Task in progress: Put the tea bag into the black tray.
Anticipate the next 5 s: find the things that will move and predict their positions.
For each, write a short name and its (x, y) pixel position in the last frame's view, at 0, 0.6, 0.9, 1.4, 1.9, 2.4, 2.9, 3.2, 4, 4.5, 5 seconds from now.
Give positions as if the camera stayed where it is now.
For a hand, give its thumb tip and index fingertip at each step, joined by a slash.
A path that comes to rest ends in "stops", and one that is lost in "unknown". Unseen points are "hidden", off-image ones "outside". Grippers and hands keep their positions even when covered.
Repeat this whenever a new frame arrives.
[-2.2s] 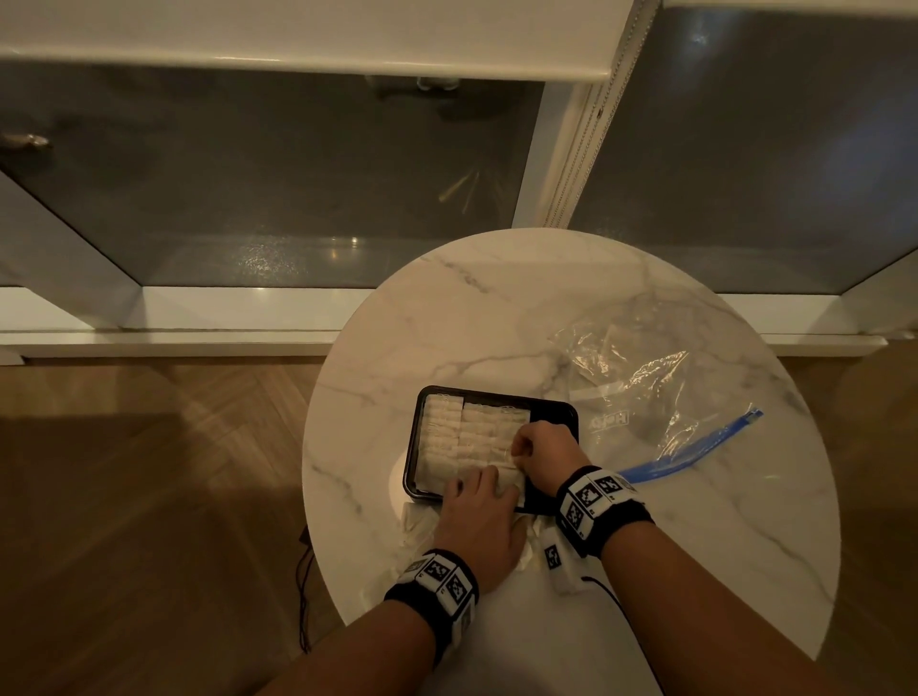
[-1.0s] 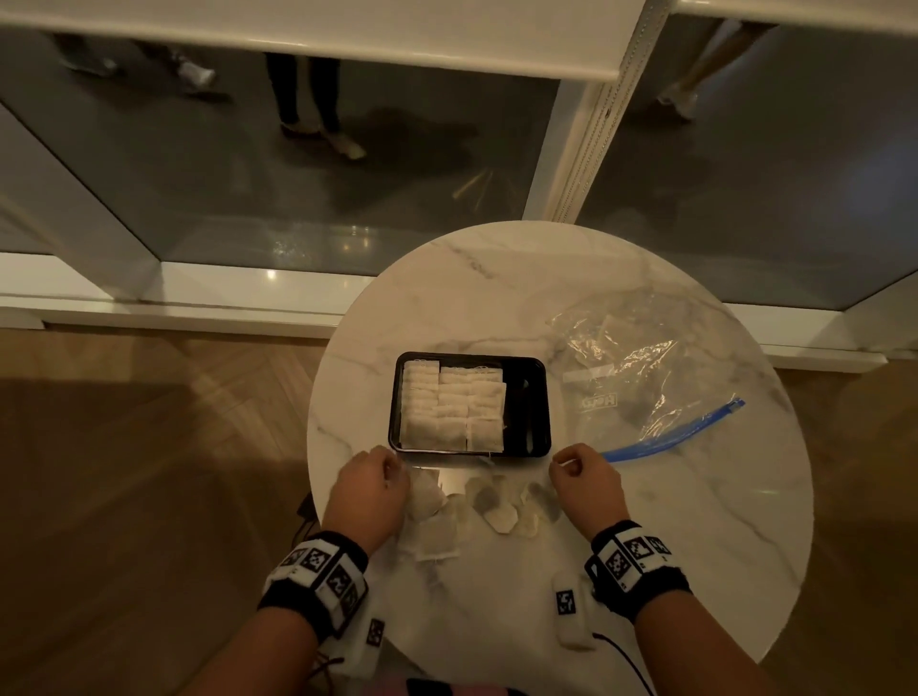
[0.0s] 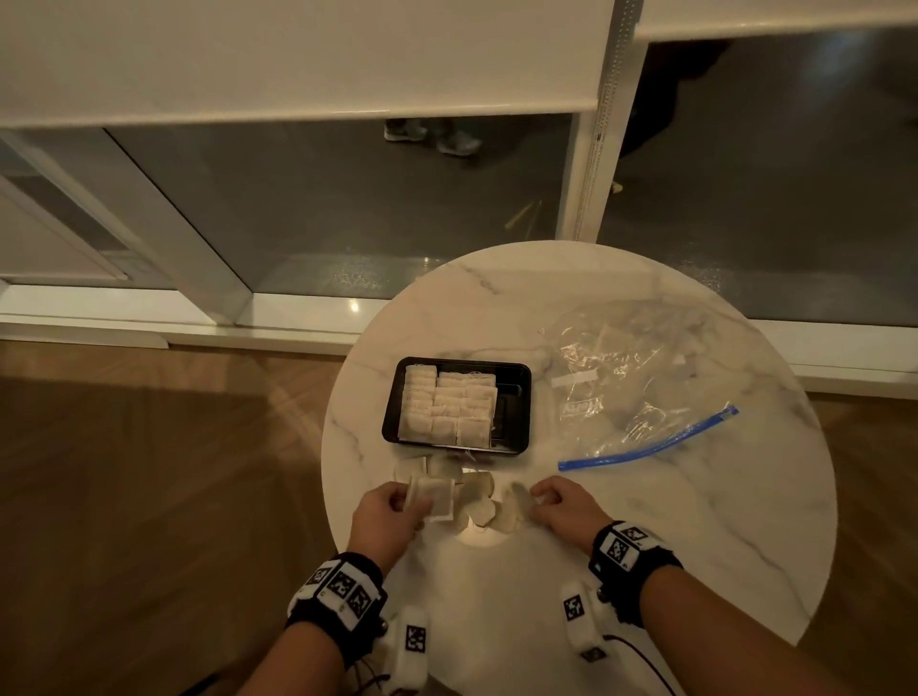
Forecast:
white tea bag: (432, 498) (485, 489) (506, 435) (509, 387) (507, 385) (505, 381) stops
white tea bag: hidden (468, 498) (445, 484) (430, 458) (425, 448) (423, 446) (425, 447) (420, 438) (504, 383) stops
left hand: (428, 502)/(422, 506) (476, 500)/(475, 506) (439, 482)/(443, 492) (428, 452)/(423, 456) (421, 439)/(420, 440) (421, 440)/(419, 443) (423, 442)/(421, 442) (418, 435)/(414, 436) (495, 383)/(498, 388) (493, 374)/(490, 375) (483, 376)/(479, 377)
right hand: (526, 511)/(529, 496) (502, 500)/(502, 494) (523, 435)/(520, 431) (520, 374)/(522, 382) (521, 379)/(513, 380) (521, 374)/(513, 372) (519, 371)/(510, 374) (513, 364)/(509, 354) (528, 405)/(526, 388) stops

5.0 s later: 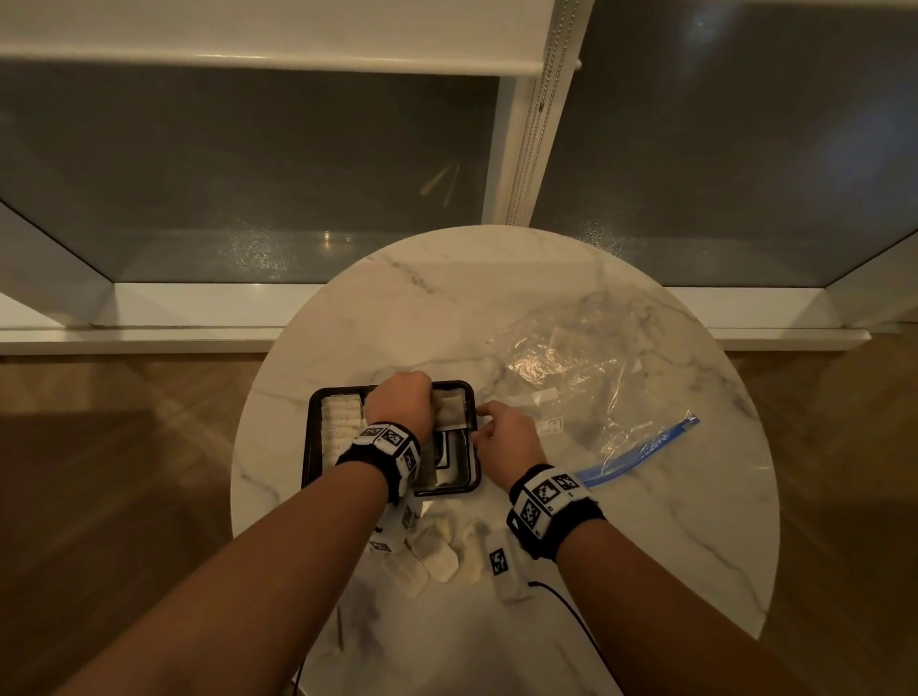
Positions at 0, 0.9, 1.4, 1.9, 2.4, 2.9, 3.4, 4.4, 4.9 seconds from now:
white tea bag: hidden (352, 546) (352, 546) (319, 548) (300, 564) (368, 513) (404, 468) (427, 499) (456, 459)
left hand: (427, 401)/(422, 400) (357, 478)/(351, 482) (342, 544)/(315, 540) (355, 539)/(328, 539) (356, 546)/(335, 550) (380, 477)/(384, 497) (417, 470)/(413, 457) (393, 517)/(393, 515) (461, 479)/(451, 445)
right hand: (476, 434)/(473, 414) (492, 454)/(496, 446) (411, 552)/(407, 551) (382, 565)/(381, 533) (351, 567)/(351, 533) (411, 501)/(403, 497) (434, 468)/(436, 451) (451, 482)/(450, 480) (485, 448)/(478, 444)

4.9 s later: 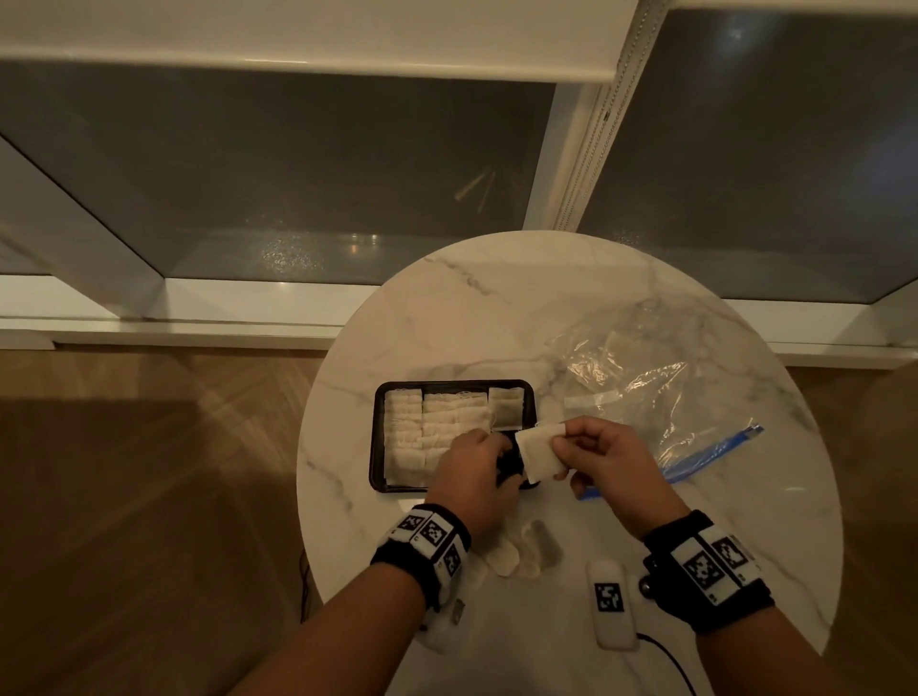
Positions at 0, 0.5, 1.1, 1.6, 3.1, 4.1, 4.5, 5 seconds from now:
white tea bag: (541, 451) (551, 461) (507, 416) stops
white tea bag: hidden hidden hidden hidden (451, 514) (437, 514) (442, 511) (455, 487)
left hand: (527, 474)/(515, 441) (541, 499)/(552, 505) (529, 473)/(508, 447) (527, 475)/(505, 453) (389, 559)/(381, 541) (416, 577)/(392, 547) (410, 507)/(427, 505) (436, 483)/(433, 479)
right hand: (556, 443)/(550, 439) (562, 454)/(550, 447) (513, 401)/(509, 403) (513, 398)/(506, 404) (474, 554)/(465, 540) (437, 534)/(439, 534) (463, 508)/(448, 505) (473, 478)/(471, 469)

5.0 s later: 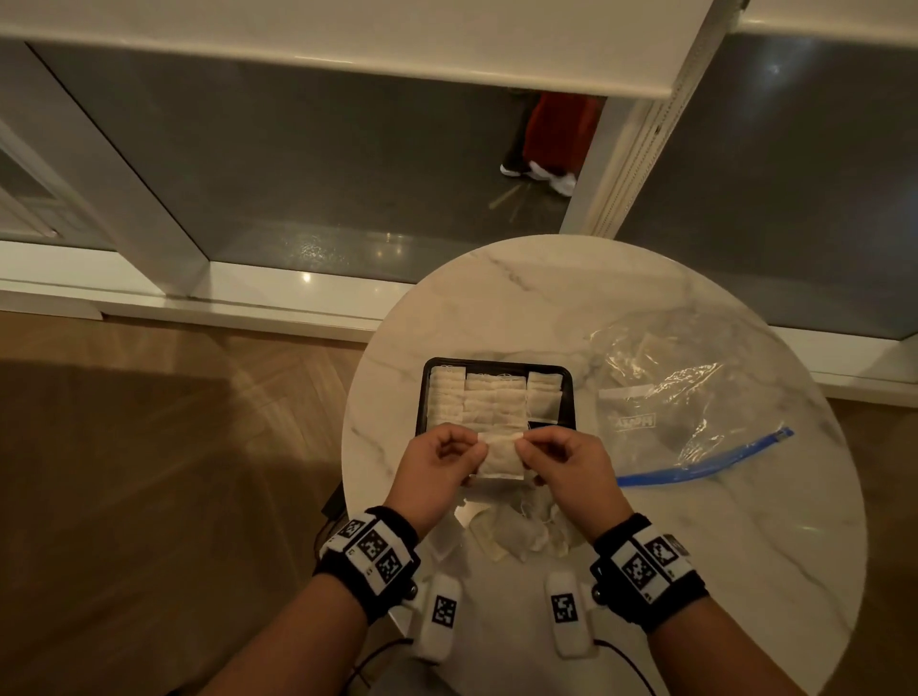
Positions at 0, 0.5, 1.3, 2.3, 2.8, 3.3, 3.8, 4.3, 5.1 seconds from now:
white tea bag: (501, 453) (525, 436) (540, 411) (546, 412) (546, 412) (546, 412) (546, 412) (546, 412) hidden
white tea bag: hidden hidden hidden hidden (444, 529) (448, 536) (533, 468) (576, 446) (547, 421)
left hand: (484, 449)/(480, 445) (517, 426)/(520, 425) (540, 460)/(533, 463) (465, 489)/(469, 488) (459, 545)/(442, 503) (450, 552)/(435, 537) (519, 470)/(535, 481) (516, 454)/(520, 458) (522, 457)/(525, 452)
right hand: (519, 447)/(517, 438) (532, 424)/(530, 417) (550, 398)/(536, 397) (545, 435)/(547, 435) (554, 444)/(552, 432) (541, 513)/(538, 499) (543, 486)/(543, 486) (598, 456)/(604, 462) (562, 420)/(552, 411)

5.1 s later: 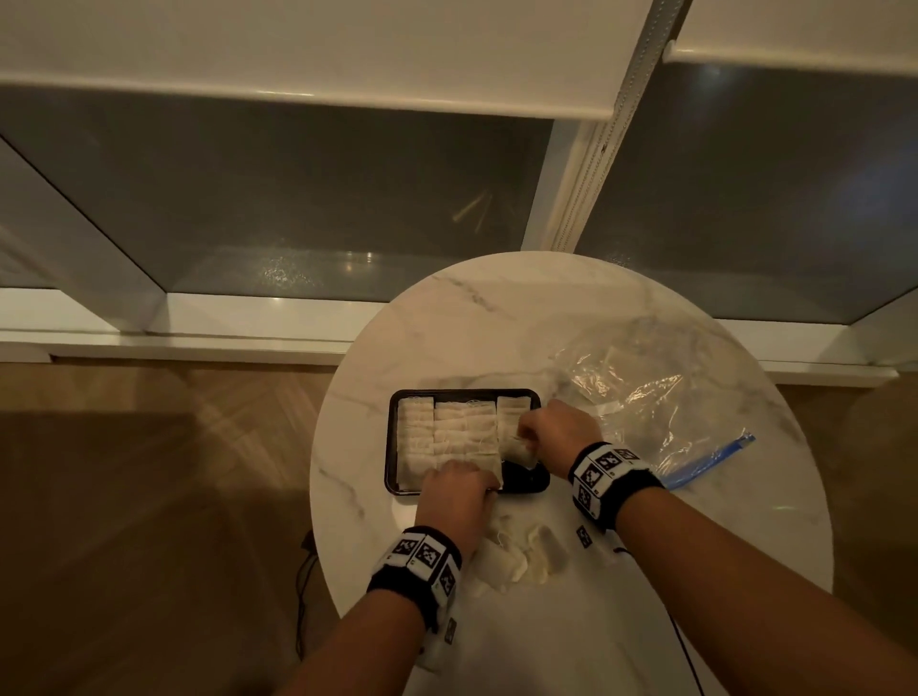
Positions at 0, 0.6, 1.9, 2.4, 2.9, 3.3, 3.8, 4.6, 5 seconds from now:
white tea bag: hidden hidden hidden (512, 552) (494, 543) (476, 534) (525, 554) (542, 540) (540, 529)
white tea bag: hidden hidden hidden hidden hidden (458, 517) (494, 534) (506, 538) hidden
left hand: (494, 487)/(498, 480) (487, 483)/(494, 480) (473, 515)/(476, 508) (506, 567)/(510, 521) (511, 543)/(492, 541) (465, 528)/(460, 529) (515, 543)/(505, 537) (508, 549)/(499, 539) (520, 542)/(524, 546)
right hand: (532, 444)/(521, 435) (527, 427)/(520, 430) (563, 508)/(563, 483) (542, 564)/(551, 510) (552, 560)/(550, 512) (558, 539)/(559, 520) (527, 534)/(528, 526) (556, 532)/(556, 524) (556, 523)/(556, 525)

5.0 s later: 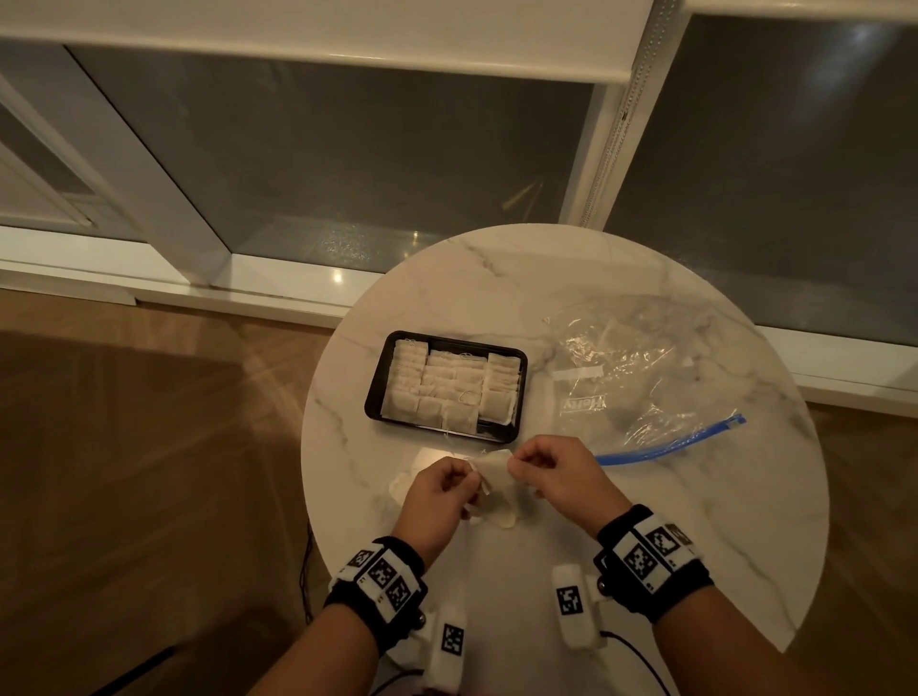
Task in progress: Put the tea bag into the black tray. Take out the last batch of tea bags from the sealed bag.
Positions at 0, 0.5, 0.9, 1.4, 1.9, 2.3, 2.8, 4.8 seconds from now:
white tea bag: (495, 469) (524, 413) (501, 401) (492, 410) (493, 412) (496, 420) stops
left hand: (474, 479)/(477, 483) (471, 447)/(478, 446) (493, 440)/(489, 439) (494, 439)/(488, 449) (502, 436)/(493, 447) (528, 449)/(521, 445) (589, 490)/(601, 466) unknown
right hand: (508, 464)/(507, 464) (540, 408)/(541, 412) (509, 390)/(505, 393) (508, 392)/(496, 396) (505, 389)/(496, 390) (581, 418)/(576, 410) (649, 487)/(629, 456) unknown

